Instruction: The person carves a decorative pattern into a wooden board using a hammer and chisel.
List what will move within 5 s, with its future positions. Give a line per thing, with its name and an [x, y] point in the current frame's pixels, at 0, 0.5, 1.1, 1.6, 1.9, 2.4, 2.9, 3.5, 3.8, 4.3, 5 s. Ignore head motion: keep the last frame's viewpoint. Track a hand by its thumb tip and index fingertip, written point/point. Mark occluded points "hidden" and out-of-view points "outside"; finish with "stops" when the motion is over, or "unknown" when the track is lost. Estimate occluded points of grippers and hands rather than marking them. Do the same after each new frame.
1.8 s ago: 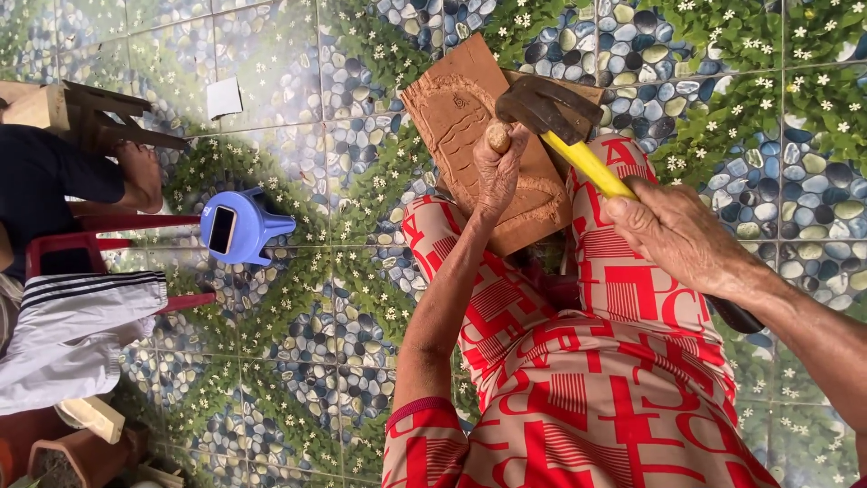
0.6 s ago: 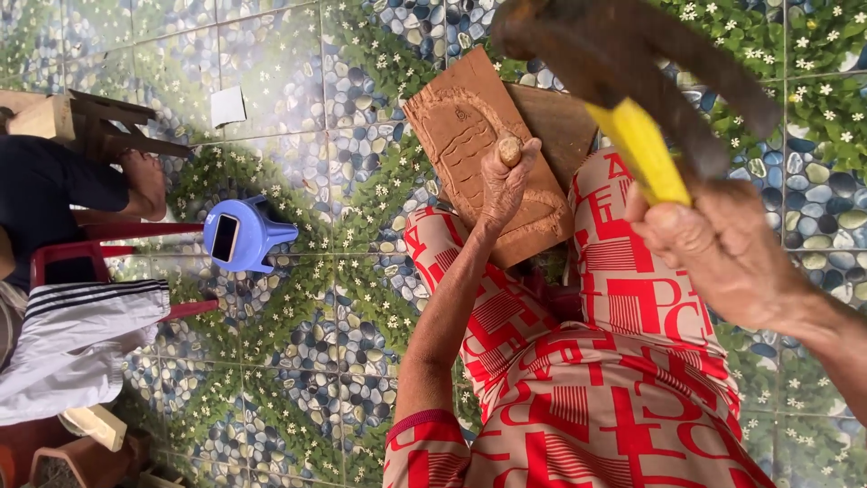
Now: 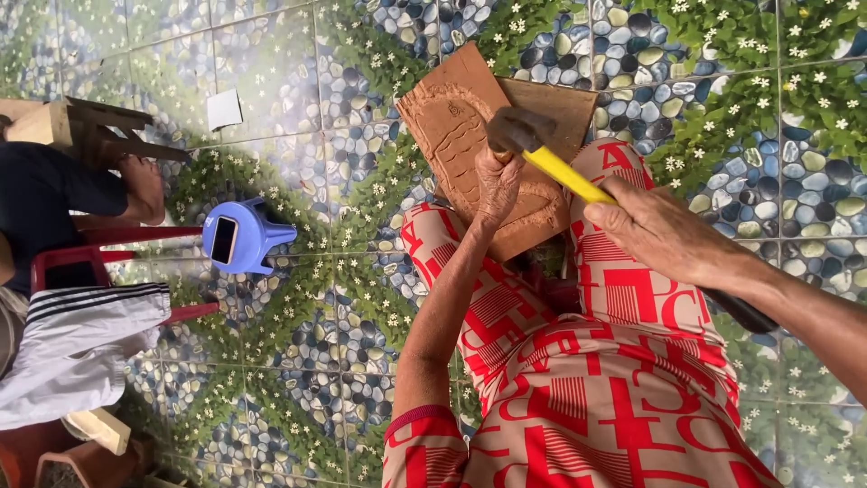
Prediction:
claw hammer with yellow and black handle: [583, 187] [598, 175] [605, 162] [611, 183] [613, 177] [606, 185] [611, 165] [625, 180] [581, 180] [594, 179] [609, 167]
left hand: [522, 155]/[519, 157] [532, 138]/[527, 140] [523, 140]/[516, 134] [511, 132]/[504, 143] [516, 140]/[510, 146] [532, 153]/[525, 149] [525, 131]/[515, 150] [526, 143]/[514, 158] [527, 155]/[524, 163] [528, 147]/[520, 154] [526, 139]/[517, 152]
right hand: [597, 207]/[602, 219] [615, 196]/[612, 223] [620, 186]/[605, 182] [616, 206]/[612, 220] [622, 205]/[621, 220] [616, 213]/[607, 187] [624, 203]/[628, 210] [638, 215]/[629, 187] [598, 204]/[602, 198] [611, 202]/[612, 209] [626, 201]/[607, 184]

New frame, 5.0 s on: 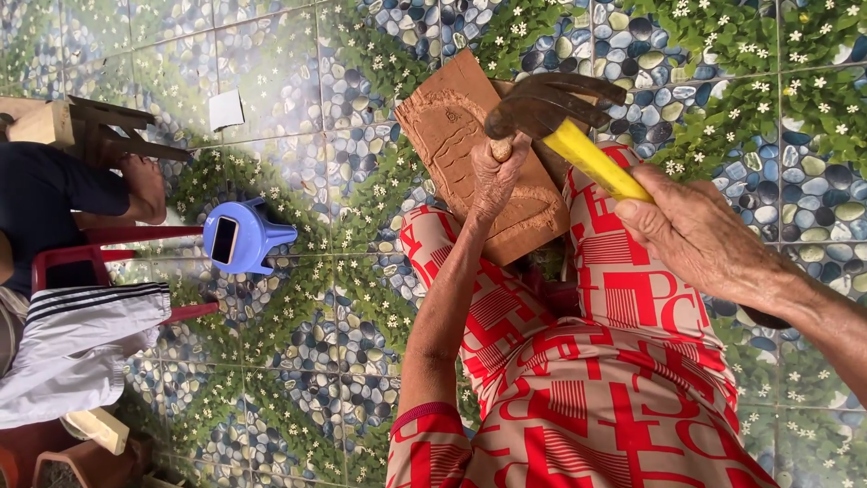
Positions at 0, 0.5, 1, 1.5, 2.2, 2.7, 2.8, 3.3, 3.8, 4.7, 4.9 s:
claw hammer with yellow and black handle: [607, 174] [580, 179] [598, 176] [586, 175] [612, 175] [660, 173] [651, 171] [664, 154] [635, 133] [629, 160] [623, 156]
left hand: [524, 144]/[515, 156] [523, 155]/[522, 143] [521, 148]/[517, 154] [537, 150]/[532, 157] [529, 140]/[524, 127] [524, 138]/[506, 158] [529, 136]/[509, 156] [533, 144]/[518, 158] [535, 142]/[521, 155] [527, 136]/[515, 146] [528, 132]/[516, 145]
right hand: [624, 209]/[605, 191] [606, 205]/[600, 206] [618, 208]/[613, 203] [605, 194]/[596, 182] [630, 199]/[608, 196] [678, 235]/[647, 192] [665, 219]/[630, 189] [672, 212]/[643, 162] [655, 182]/[645, 183] [642, 189]/[626, 196] [641, 185]/[624, 195]

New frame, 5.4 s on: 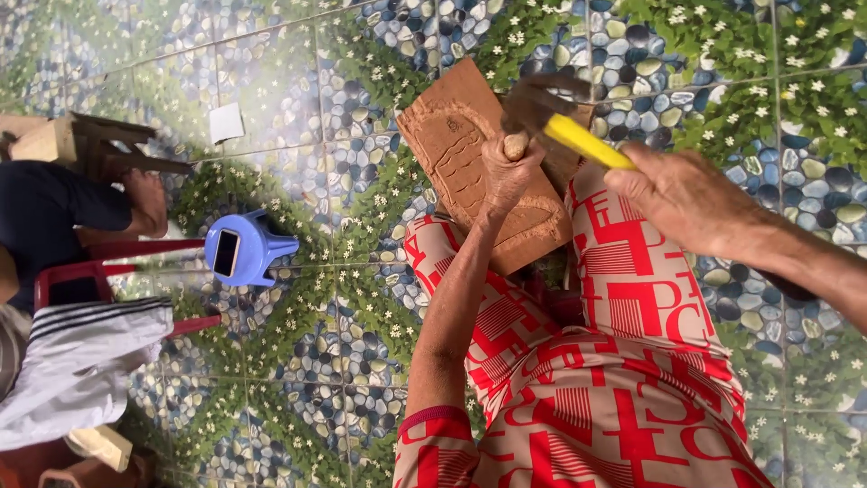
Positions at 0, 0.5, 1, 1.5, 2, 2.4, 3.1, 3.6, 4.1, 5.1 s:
claw hammer with yellow and black handle: [600, 152] [636, 146] [623, 159] [630, 135] [617, 144] [616, 157] [611, 155] [599, 145] [591, 161] [652, 138]
wooden-handled chisel: [512, 150] [500, 157] [502, 152] [513, 152] [503, 151] [509, 150] [511, 147] [513, 147] [511, 149] [500, 135]
left hand: [540, 144]/[521, 160] [527, 146]/[515, 157] [529, 142]/[517, 153] [539, 146]/[525, 156] [532, 145]/[522, 148] [536, 140]/[522, 154] [538, 143]/[525, 157] [540, 147]/[532, 151] [541, 150]/[533, 139] [529, 130]/[514, 136]
right hand: [620, 171]/[624, 184] [652, 175]/[643, 200] [638, 187]/[637, 208] [637, 172]/[613, 118] [639, 176]/[636, 188] [636, 182]/[640, 203] [634, 180]/[633, 203] [616, 165]/[623, 178] [608, 176]/[619, 183] [663, 156]/[648, 179]

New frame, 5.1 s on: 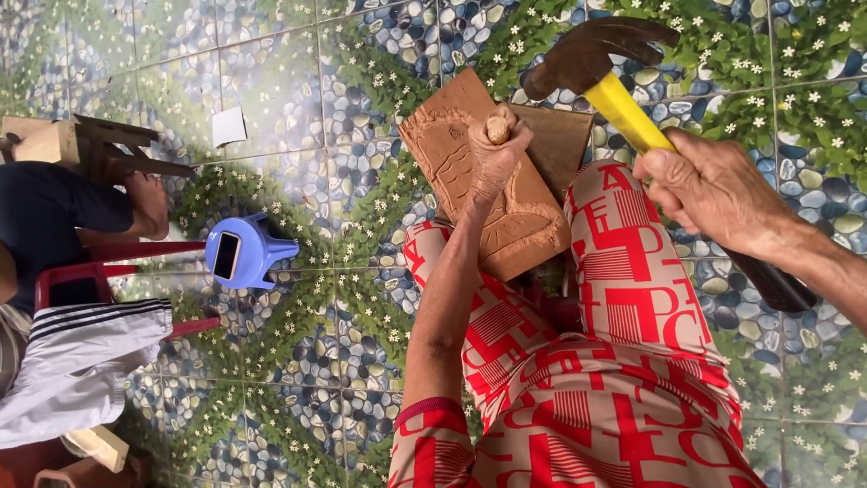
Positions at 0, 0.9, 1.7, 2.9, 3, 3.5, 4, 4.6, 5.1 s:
claw hammer with yellow and black handle: [648, 138] [643, 124] [612, 148] [644, 135] [638, 135] [606, 143] [602, 141] [639, 136] [648, 196]
wooden-handled chisel: [497, 136] [515, 140] [523, 141] [508, 139] [512, 137] [523, 137] [523, 135] [532, 136] [515, 101]
left hand: [526, 131]/[511, 136] [544, 142]/[528, 148] [551, 141]/[543, 138] [537, 136]/[521, 143] [541, 136]/[526, 141] [553, 143]/[548, 134] [549, 138]/[541, 143] [558, 141]/[549, 142] [535, 103]/[539, 90]
right hand: [658, 156]/[644, 180] [657, 159]/[641, 171] [635, 170]/[627, 181] [661, 157]/[650, 186] [652, 161]/[649, 187] [625, 164]/[625, 176] [620, 161]/[615, 167] [652, 154]/[659, 184] [645, 213]/[635, 230]

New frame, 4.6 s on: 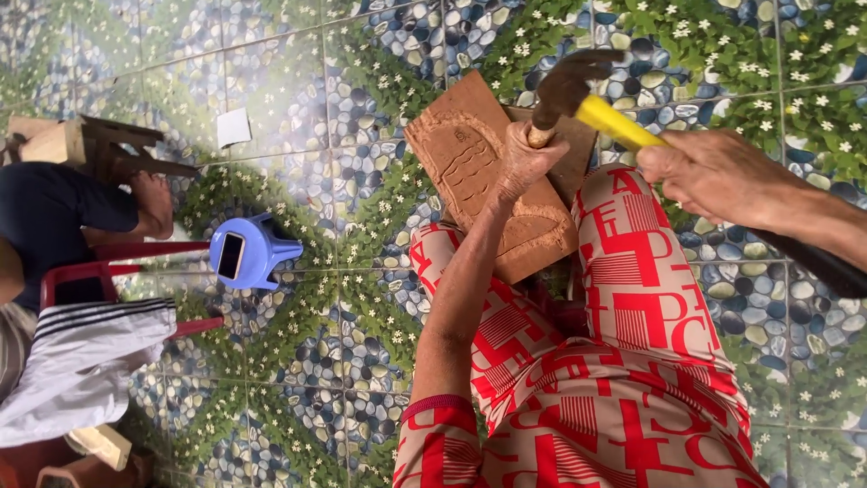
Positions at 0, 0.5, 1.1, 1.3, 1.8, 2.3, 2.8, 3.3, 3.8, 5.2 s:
claw hammer with yellow and black handle: [642, 140] [650, 199] [653, 215] [648, 213] [651, 213] [649, 215] [644, 215] [599, 303] [588, 333] [576, 312]
wooden-handled chisel: [535, 140] [518, 104] [466, 155] [467, 178] [472, 210] [480, 222] [493, 237] [503, 241] [508, 247] [497, 240]
left hand: [561, 144]/[553, 145] [539, 107]/[542, 94] [492, 162]/[475, 137] [478, 179]/[461, 160] [483, 205]/[460, 202] [494, 215]/[473, 214] [507, 238]/[495, 226] [518, 245]/[505, 225] [518, 249]/[508, 228] [508, 236]/[499, 224]
right hand: [655, 157]/[662, 187] [648, 216]/[638, 233] [647, 219]/[639, 232] [634, 230]/[631, 232] [634, 228]/[631, 231] [633, 230]/[630, 232] [628, 230]/[633, 237] [608, 318]/[599, 295] [586, 348]/[588, 320] [570, 323]/[574, 307]

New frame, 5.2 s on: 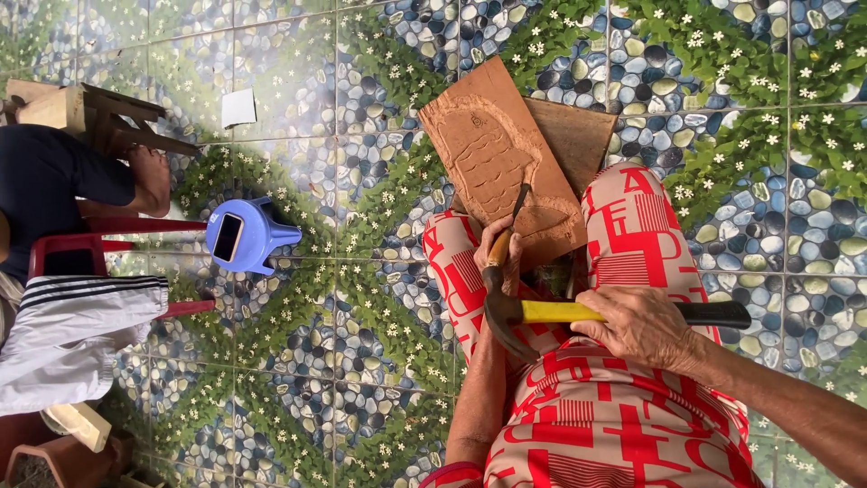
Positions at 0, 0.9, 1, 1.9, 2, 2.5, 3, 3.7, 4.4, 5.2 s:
claw hammer with yellow and black handle: [585, 312] [586, 302] [587, 304] [584, 302] [582, 308] [621, 262] [705, 232] [626, 222] [632, 267] [694, 208]
wooden-handled chisel: [507, 236] [505, 230] [508, 230] [504, 228] [504, 227] [495, 222] [472, 200] [441, 182] [456, 154] [521, 133]
carved wooden board: [503, 163] [503, 163] [503, 163] [503, 163] [503, 163] [503, 163] [503, 163] [507, 169] [501, 196] [505, 189]
left hand: [519, 233]/[510, 220] [511, 231]/[498, 224] [512, 229]/[497, 222] [511, 223]/[501, 217] [513, 224]/[500, 218] [509, 220]/[497, 214] [484, 211]/[483, 202] [454, 189]/[443, 190] [476, 172]/[451, 151] [508, 90]/[533, 102]
right hand: [579, 323]/[583, 307] [578, 312]/[580, 301] [579, 315]/[580, 306] [572, 313]/[578, 304] [572, 322]/[577, 309] [630, 285]/[616, 284] [683, 246]/[683, 246] [613, 215]/[606, 225] [623, 270]/[621, 281] [681, 214]/[677, 219]

